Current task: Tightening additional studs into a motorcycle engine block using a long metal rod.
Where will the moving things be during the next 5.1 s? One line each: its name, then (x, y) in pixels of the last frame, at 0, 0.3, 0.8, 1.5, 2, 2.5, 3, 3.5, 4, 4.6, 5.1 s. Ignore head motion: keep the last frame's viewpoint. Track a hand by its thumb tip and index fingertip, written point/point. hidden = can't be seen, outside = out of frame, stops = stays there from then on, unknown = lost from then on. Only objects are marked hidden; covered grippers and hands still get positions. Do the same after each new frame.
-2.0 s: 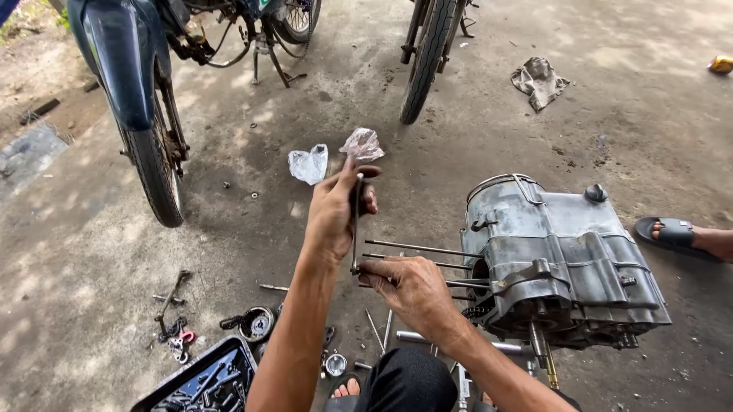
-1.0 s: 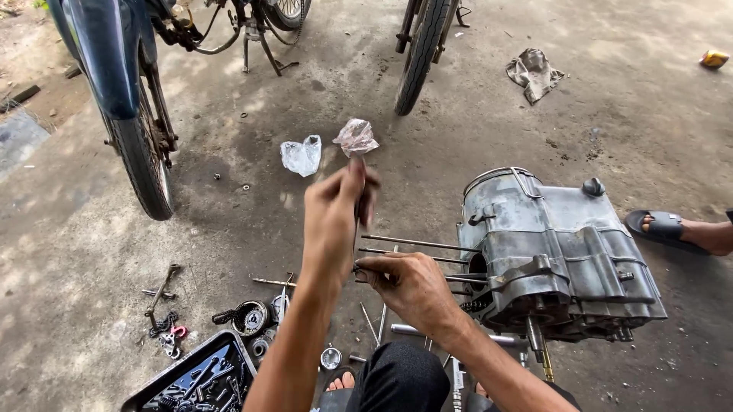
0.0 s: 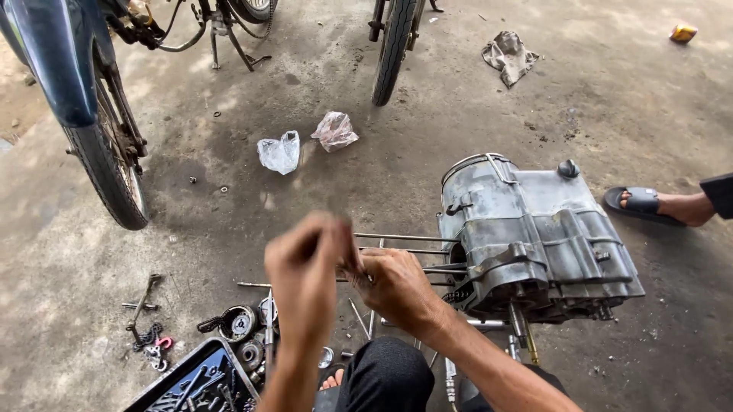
small silver combination wrench: (323, 299) (326, 304) (330, 220) (331, 270) (316, 343) (341, 245) (323, 308) (331, 244) (330, 308) (325, 296) (329, 279)
long steel engine stud: (435, 270) (439, 275) (441, 273) (443, 276) (436, 288) (457, 268) (435, 283) (447, 276) (443, 288) (444, 276) (448, 275)
left hand: (345, 225)/(356, 251) (325, 375)/(327, 352) (319, 166)/(340, 169) (317, 273)/(326, 262) (352, 312)/(352, 322) (326, 227)/(334, 226) (333, 376)/(341, 360) (317, 218)/(329, 217) (327, 362)/(342, 343) (313, 327)/(330, 318) (314, 297)/(299, 276)
right hand: (356, 272)/(369, 292) (343, 279)/(336, 262) (342, 277)/(335, 261) (349, 283)/(339, 266) (380, 287)/(351, 260) (358, 278)/(353, 264) (352, 282)/(345, 267) (346, 289)/(338, 264) stops

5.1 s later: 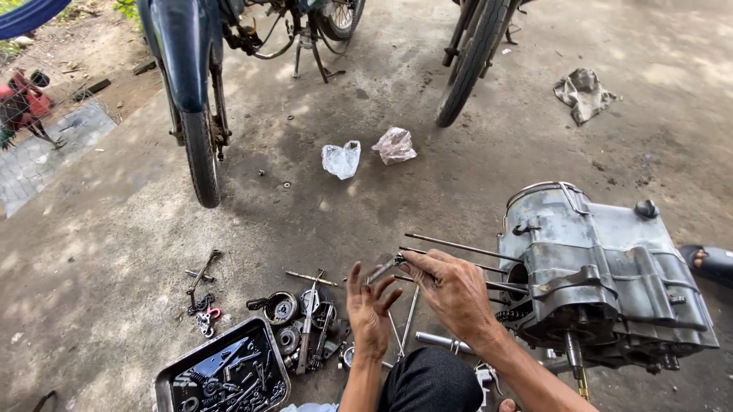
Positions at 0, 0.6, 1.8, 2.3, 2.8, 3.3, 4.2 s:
small silver combination wrench: (381, 270) (370, 291) (399, 275) (397, 284) (397, 283) (395, 285) (395, 279)
left hand: (366, 283)/(354, 262) (368, 317)/(363, 288) (410, 308)/(390, 294) (401, 302)/(407, 310) (401, 307)/(404, 290) (396, 311)/(400, 293) (393, 304)/(396, 283)

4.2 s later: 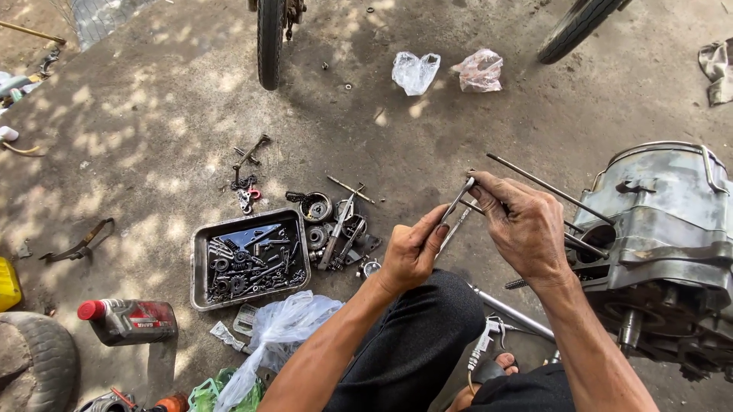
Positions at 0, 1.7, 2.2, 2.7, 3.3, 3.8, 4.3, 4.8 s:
small silver combination wrench: (454, 204) (450, 260) (465, 275) (486, 297) (472, 240) (479, 237) (485, 246) (484, 245)
long T-handle socket wrench: (451, 235) (451, 235) (432, 239) (407, 187) (305, 141) (333, 123) (341, 123) (345, 119)
long steel engine stud: (578, 244) (545, 230) stops
left hand: (442, 229)/(453, 208) (434, 263)/(433, 263) (429, 302)/(429, 302) (378, 222)/(382, 218) (200, 92)/(210, 107) (231, 67)/(239, 80) (228, 56)/(238, 73) (201, 63)/(237, 51)
right hand: (475, 184)/(467, 174) (458, 255)/(442, 253) unknown

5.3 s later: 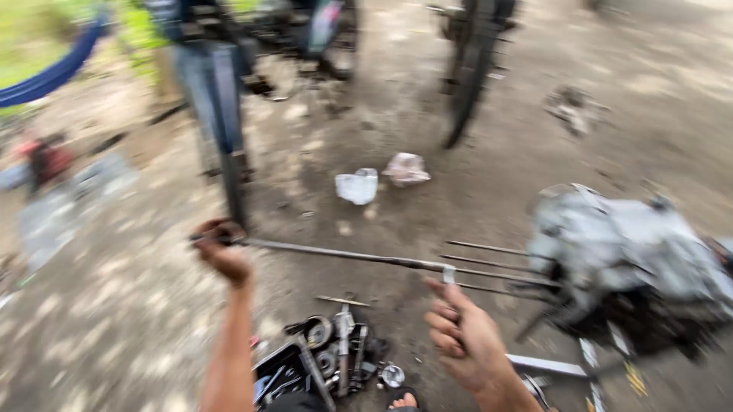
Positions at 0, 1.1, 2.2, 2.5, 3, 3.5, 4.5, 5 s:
long T-handle socket wrench: (321, 252) (319, 255) (432, 322) stops
left hand: (190, 244)/(218, 226) (202, 236)/(229, 235) (418, 346)/(420, 352) (412, 313)/(411, 311) (357, 260)/(350, 256) (433, 288)/(433, 269) (432, 283)/(436, 273) (431, 269)/(444, 274)
right hand: (447, 288)/(431, 285) (449, 293)/(429, 290) (420, 372)/(417, 368) (386, 392)/(396, 391) outside (454, 293)/(452, 273) unknown

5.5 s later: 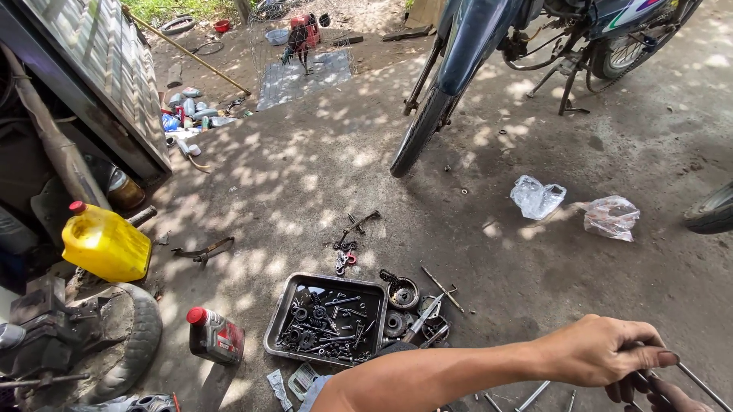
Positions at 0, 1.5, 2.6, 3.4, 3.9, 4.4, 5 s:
left hand: (676, 359)/(659, 373) (644, 367)/(633, 373) (644, 369)/(657, 375) (653, 351)/(659, 369) (655, 349)/(658, 371) (476, 357)/(480, 358) (485, 389)/(487, 388)
right hand: (673, 397)/(683, 360) (629, 410)/(650, 376) (633, 397)/(652, 375) outside/(654, 382) outside/(663, 389) outside outside

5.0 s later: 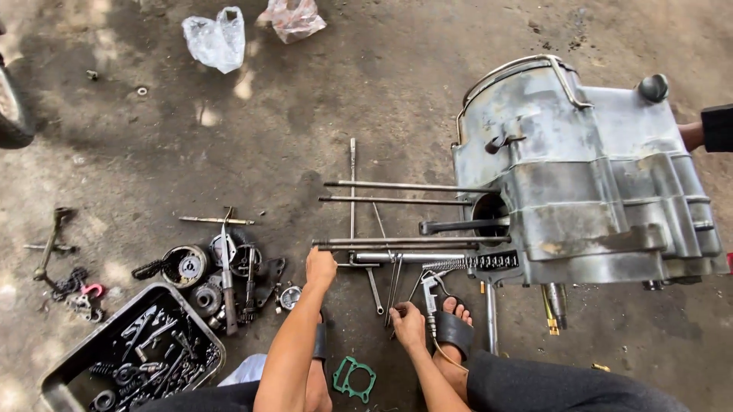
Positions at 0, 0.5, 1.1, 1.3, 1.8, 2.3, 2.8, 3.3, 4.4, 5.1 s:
small steel nut: hidden hidden (299, 227) (312, 253) (284, 259) (309, 255) (315, 251) (316, 251) (330, 249) (320, 251)
left hand: (324, 261)/(326, 256) (330, 221)/(332, 212) (294, 241)/(302, 227) (312, 255)/(314, 243) (280, 255)/(280, 243) (310, 256)/(313, 250) (316, 256)/(314, 254) (316, 251)/(314, 245) (328, 254)/(332, 247) (333, 264)/(342, 242)
right hand: (392, 309)/(395, 308) (387, 288)/(389, 286) (337, 267)/(330, 252) (336, 274)/(331, 253) (316, 254)/(309, 260) (311, 274)/(347, 212) (322, 282)/(331, 242) (322, 282)/(325, 245) (330, 256)/(338, 229) (331, 291)/(345, 243)

